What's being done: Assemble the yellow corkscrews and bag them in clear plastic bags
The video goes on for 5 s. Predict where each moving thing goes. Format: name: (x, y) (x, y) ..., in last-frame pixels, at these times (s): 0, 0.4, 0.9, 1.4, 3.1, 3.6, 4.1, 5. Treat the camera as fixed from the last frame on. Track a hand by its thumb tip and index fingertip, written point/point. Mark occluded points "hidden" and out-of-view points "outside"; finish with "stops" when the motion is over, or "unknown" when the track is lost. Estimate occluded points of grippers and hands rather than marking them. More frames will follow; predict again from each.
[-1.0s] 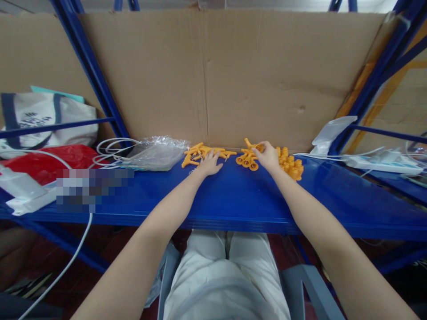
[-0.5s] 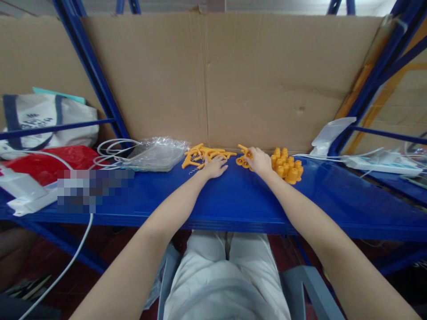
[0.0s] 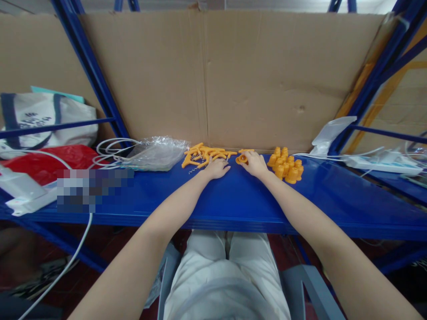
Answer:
left hand: (230, 167)/(229, 166) (229, 167)/(230, 166) (229, 166)/(227, 165) (230, 167)/(231, 161) (232, 166)/(238, 166) (221, 168)/(228, 164) (222, 166)/(229, 165) (221, 163)/(225, 162)
right hand: (241, 161)/(240, 153) (240, 164)/(239, 156) (240, 165)/(238, 158) (240, 166)/(238, 158) (243, 168)/(239, 156) (257, 167)/(254, 159) (271, 161)/(268, 155) unknown

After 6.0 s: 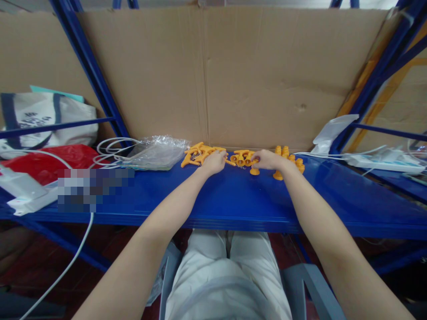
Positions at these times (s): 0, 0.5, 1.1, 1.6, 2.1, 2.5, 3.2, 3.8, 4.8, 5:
yellow corkscrew sleeve: (255, 166) (251, 167) (251, 161) (246, 159) stops
left hand: (222, 159)/(226, 158) (224, 168)/(226, 166) (222, 169)/(225, 163) (226, 162)/(228, 157) stops
right hand: (254, 165)/(249, 163) (251, 170)/(251, 167) (253, 164)/(247, 161) (245, 164)/(238, 160) (246, 159)/(244, 154) (245, 149)/(243, 156) (244, 149)/(244, 159) (245, 148)/(244, 160) stops

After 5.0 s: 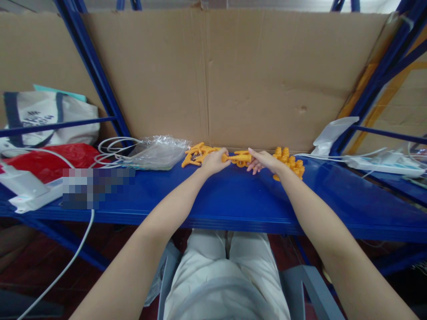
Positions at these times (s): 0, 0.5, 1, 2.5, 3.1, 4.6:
yellow corkscrew T-handle with metal spiral: (229, 158) (229, 158) (235, 147) (240, 149) stops
yellow corkscrew sleeve: (244, 157) (243, 157) (251, 148) (246, 156) hidden (245, 155)
left hand: (228, 161)/(227, 156) (228, 161)/(227, 156) (226, 159)/(225, 146) (238, 170)/(239, 163) stops
right hand: (245, 146)/(244, 163) (242, 153)/(245, 160) (249, 147)/(252, 146) (243, 168)/(240, 149) (237, 168)/(232, 158) (255, 163)/(257, 159)

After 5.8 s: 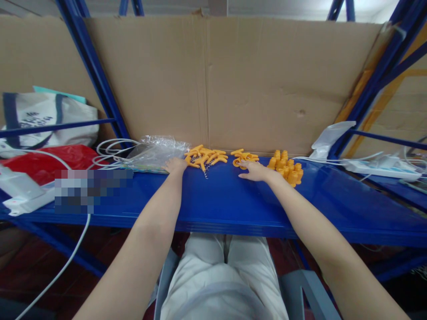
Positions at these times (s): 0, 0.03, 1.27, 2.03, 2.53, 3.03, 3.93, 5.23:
yellow corkscrew sleeve: (244, 157) (244, 157) (244, 157) (244, 157) (244, 157) (245, 160) (245, 159) (257, 151)
clear plastic bag: (156, 154) (156, 154) hidden (208, 160) (206, 157) (207, 159) (203, 159) (211, 162)
right hand: (240, 175)/(235, 163) (240, 175)/(235, 163) (239, 175)/(235, 165) (242, 172)/(239, 167) (243, 172)/(239, 166) (246, 170)/(243, 165) (245, 168)/(242, 162) (258, 148)/(256, 144)

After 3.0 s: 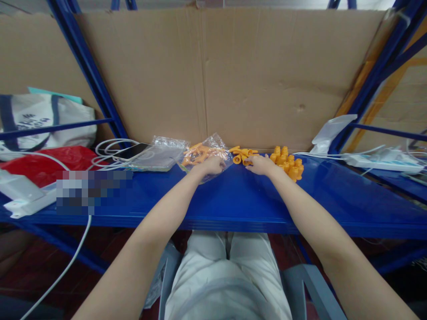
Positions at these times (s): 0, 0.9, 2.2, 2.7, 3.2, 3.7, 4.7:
yellow corkscrew T-handle with metal spiral: (236, 150) (234, 151) (242, 153) (247, 142) (230, 156) (226, 156) (218, 155)
yellow corkscrew sleeve: (245, 156) (245, 156) (257, 148) (266, 139) (243, 151) (237, 160) (234, 156)
clear plastic bag: (206, 156) (202, 157) (210, 160) (212, 160) (211, 155) (207, 159) (223, 155)
left hand: (218, 170)/(224, 171) (218, 174)/(223, 170) (216, 171)/(222, 175) (227, 172)/(225, 172) (228, 159)/(227, 161) (232, 159)/(232, 163) (202, 147)/(203, 146)
right hand: (246, 166)/(242, 162) (244, 165)/(241, 159) (257, 145)/(255, 140) (268, 137)/(265, 129) (243, 148)/(245, 145) (232, 170)/(231, 166) (233, 159)/(232, 155)

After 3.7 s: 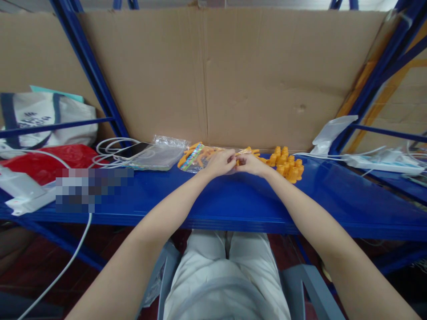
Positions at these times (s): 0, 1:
clear plastic bag: (207, 158) (223, 155)
left hand: (233, 159)/(232, 163) (202, 146)/(203, 145)
right hand: (232, 170)/(231, 166) (233, 159)/(232, 155)

